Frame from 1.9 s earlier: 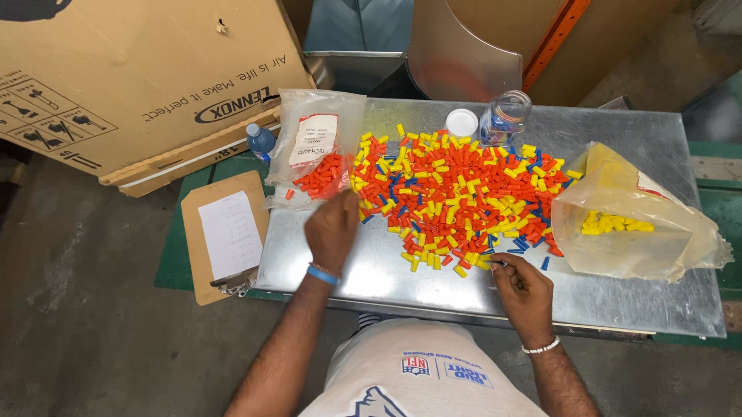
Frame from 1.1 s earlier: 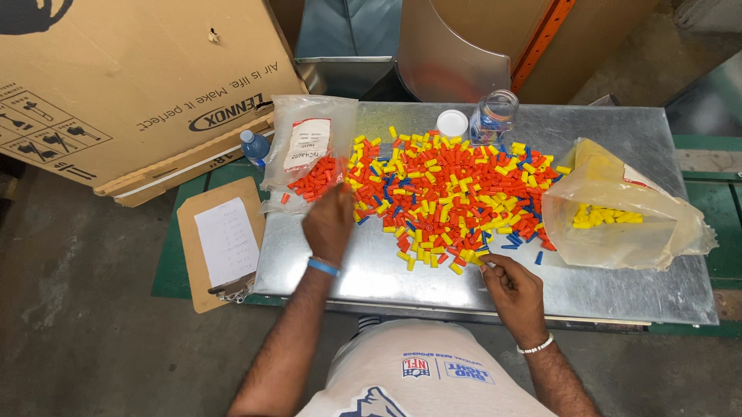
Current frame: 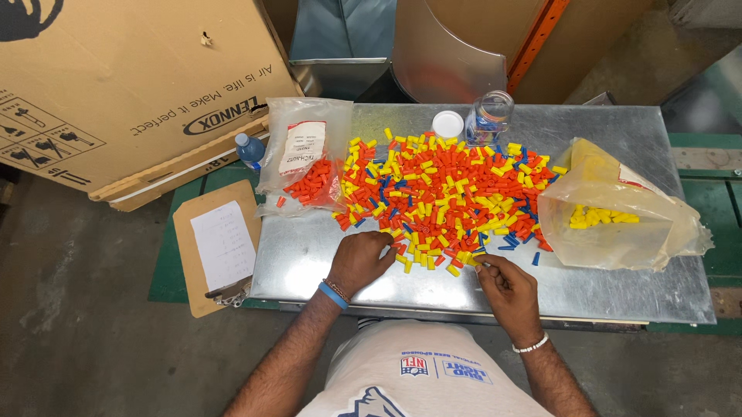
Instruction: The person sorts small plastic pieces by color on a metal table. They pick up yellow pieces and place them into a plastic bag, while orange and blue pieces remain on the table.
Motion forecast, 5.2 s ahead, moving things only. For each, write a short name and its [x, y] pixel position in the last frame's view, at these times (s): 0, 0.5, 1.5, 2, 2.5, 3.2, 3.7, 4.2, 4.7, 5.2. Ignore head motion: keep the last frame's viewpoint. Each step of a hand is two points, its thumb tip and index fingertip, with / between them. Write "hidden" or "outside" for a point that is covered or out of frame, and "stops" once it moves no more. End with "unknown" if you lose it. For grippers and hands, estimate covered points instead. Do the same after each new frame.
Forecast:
yellow wire connector: [408, 266] [408, 266] [408, 266] [408, 266] [408, 266] [397, 265] [581, 223] hidden hidden hidden
yellow wire connector: [453, 271] [453, 271] [453, 271] [453, 271] [453, 271] [453, 271] [453, 271] [453, 272] [573, 228] hidden
yellow wire connector: hidden hidden hidden [410, 262] [552, 225] hidden hidden hidden hidden hidden
orange wire connectors: [397, 247] [322, 171] hidden hidden hidden hidden hidden hidden hidden hidden
left hand: [393, 249]/[393, 244] [323, 185]/[316, 176] [372, 230]/[369, 222] [374, 230]/[371, 225] [372, 234]/[370, 228] stops
right hand: [481, 268]/[477, 259] [463, 270]/[459, 259] [419, 269]/[418, 262] [411, 274]/[410, 257] [545, 231]/[559, 225] [397, 270]/[392, 260] [569, 228]/[577, 217] [452, 278]/[455, 268] [573, 237]/[583, 231] [492, 269]/[495, 258]

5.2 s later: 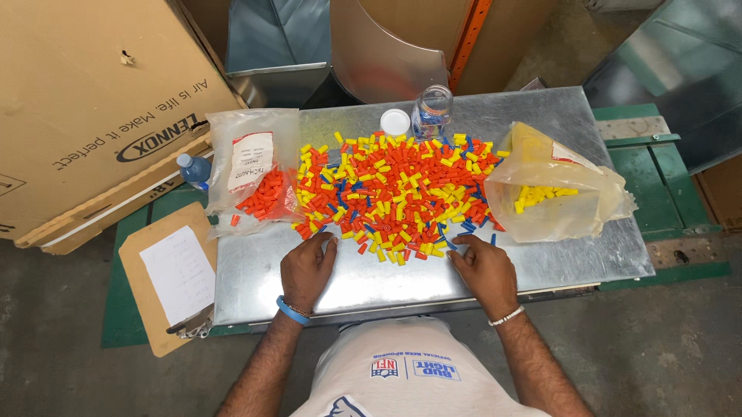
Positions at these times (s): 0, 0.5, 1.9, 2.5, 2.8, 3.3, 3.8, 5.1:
yellow wire connector: hidden hidden [430, 258] [430, 258] [430, 258] [430, 258] [452, 259] hidden
right hand: [455, 255]/[456, 244] [440, 204]/[445, 199] [441, 236]/[446, 234] [454, 272]/[457, 255] [455, 264]/[460, 248] [459, 260]/[461, 243] [453, 276]/[452, 264] [440, 215]/[448, 208]

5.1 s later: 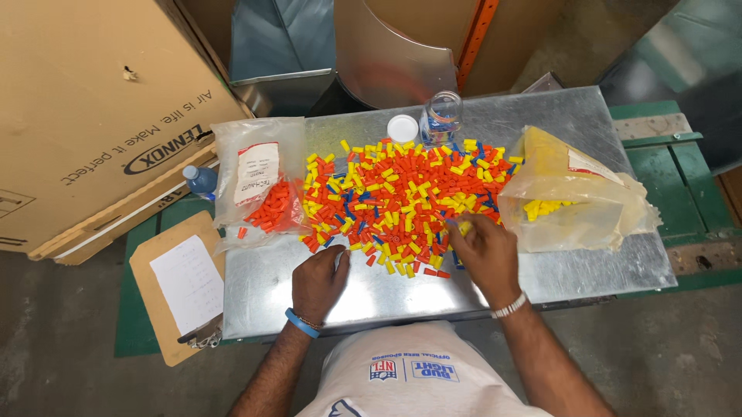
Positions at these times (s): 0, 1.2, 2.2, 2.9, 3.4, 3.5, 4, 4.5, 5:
blue wire connector: hidden [462, 267] [435, 196] [434, 112] hidden hidden hidden hidden hidden
plastic bag of yellow connectors: [574, 197] [574, 197] [574, 197] [556, 181] [554, 181] [554, 182] [566, 197] stops
right hand: [450, 228]/[458, 221] [465, 273]/[459, 263] [436, 195]/[437, 189] [432, 124]/[441, 106] [489, 208]/[516, 176] [507, 212]/[525, 196] [457, 255]/[463, 251] [446, 238]/[452, 241] [440, 96]/[445, 91]

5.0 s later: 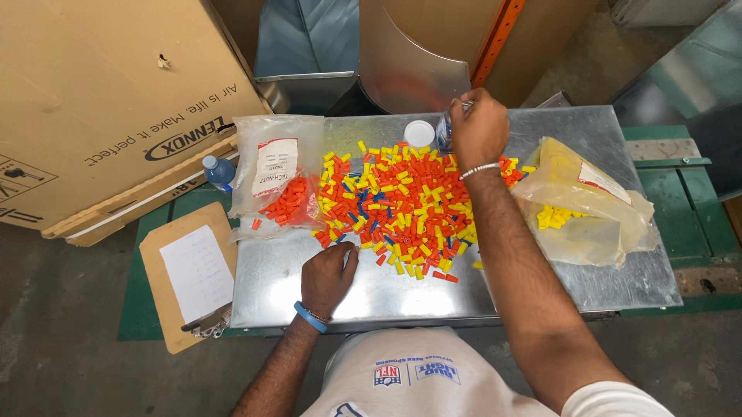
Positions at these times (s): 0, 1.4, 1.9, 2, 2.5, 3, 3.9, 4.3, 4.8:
yellow wire connector: [478, 265] hidden [477, 259] [500, 247] hidden hidden hidden hidden hidden
left hand: [355, 249]/[354, 247] [353, 248]/[352, 246] [353, 248]/[353, 247] [354, 249]/[353, 247] [352, 249]/[351, 247] [352, 250]/[351, 247] [354, 246]/[354, 245] [380, 247]/[387, 237] [382, 243]/[393, 235]
right hand: [460, 103]/[465, 99] [477, 249]/[484, 247] [470, 262]/[480, 261] [495, 252]/[506, 248] [487, 260]/[483, 246] [464, 248]/[469, 243] [428, 173]/[433, 158] [466, 260]/[466, 244] [470, 270]/[471, 256]

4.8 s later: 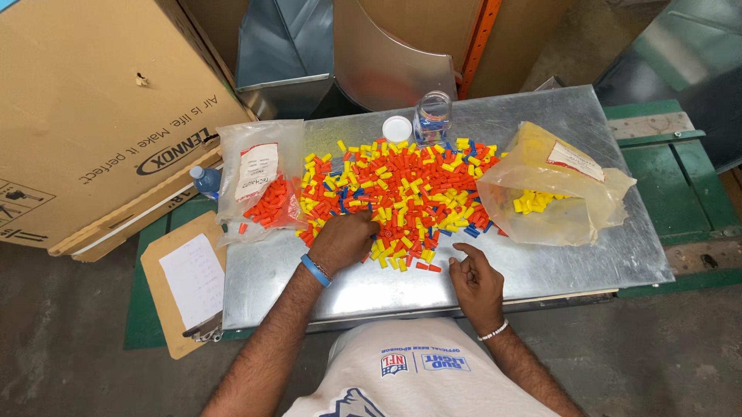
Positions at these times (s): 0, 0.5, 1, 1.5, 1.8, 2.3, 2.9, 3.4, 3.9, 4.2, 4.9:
left hand: [369, 240]/[380, 232] [398, 190]/[401, 182] [427, 122]/[430, 109] [384, 262]/[386, 254] [387, 260]/[386, 253] [397, 259]/[396, 252] [405, 262]/[401, 247] [393, 274]/[393, 262] [395, 271]/[394, 256] [404, 272]/[403, 257] [396, 267]/[401, 248]
right hand: [456, 260]/[456, 247] [449, 263]/[450, 248] [449, 264]/[452, 249] [449, 263]/[451, 247] [451, 261]/[453, 247] [412, 267]/[416, 253] [509, 217]/[538, 199] [424, 276]/[423, 263] [420, 269]/[419, 259] [410, 271]/[412, 261] [465, 245]/[501, 215]

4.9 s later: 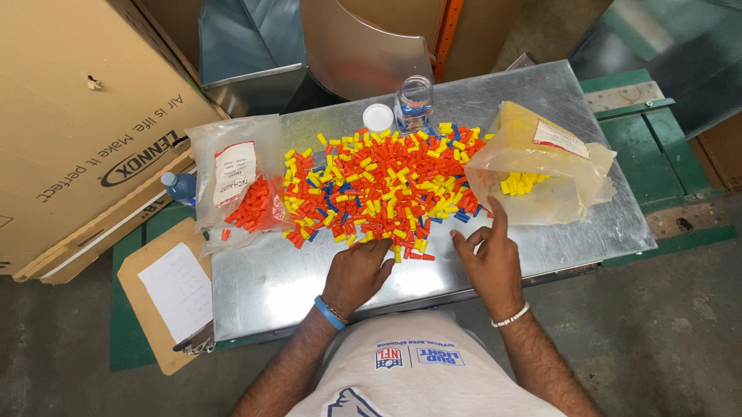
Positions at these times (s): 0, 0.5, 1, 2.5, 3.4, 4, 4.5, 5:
yellow wire connector: hidden [404, 256] [404, 256] [404, 256] [404, 256] [419, 250] hidden hidden
left hand: [390, 262]/[393, 242] [395, 253]/[400, 245] [390, 260]/[387, 251] [395, 263]/[403, 251] [397, 262]/[404, 255] [413, 258]/[413, 248] [372, 250]/[372, 243] [367, 260]/[363, 249]
right hand: [458, 235]/[491, 201] [411, 263]/[412, 249] [413, 262]/[413, 250] [439, 248]/[446, 223] [432, 251]/[432, 233] [416, 259]/[419, 248] [480, 210]/[501, 184] [429, 248]/[433, 224]

